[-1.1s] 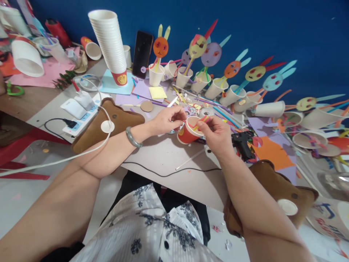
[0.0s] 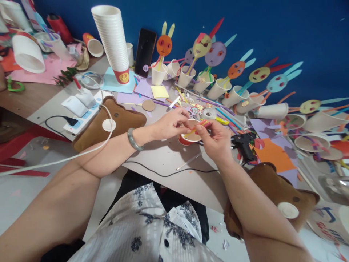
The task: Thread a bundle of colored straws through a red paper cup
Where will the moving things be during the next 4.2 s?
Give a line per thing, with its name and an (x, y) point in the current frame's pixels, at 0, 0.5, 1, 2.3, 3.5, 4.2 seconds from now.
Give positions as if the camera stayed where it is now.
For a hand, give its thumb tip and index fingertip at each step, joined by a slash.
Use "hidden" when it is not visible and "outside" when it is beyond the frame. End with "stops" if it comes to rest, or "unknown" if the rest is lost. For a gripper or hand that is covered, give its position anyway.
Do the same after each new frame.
red paper cup: (189, 135) (189, 136) (187, 136) (187, 136) (188, 128) hidden
left hand: (194, 132)/(184, 132) (192, 129)/(184, 131) (188, 130)/(190, 130) (189, 130)/(189, 131) (194, 137)/(193, 122) unknown
right hand: (195, 124)/(197, 130) (197, 124)/(198, 129) (196, 124)/(197, 130) (196, 124)/(197, 131) (198, 125)/(201, 118) (195, 127)/(200, 127)

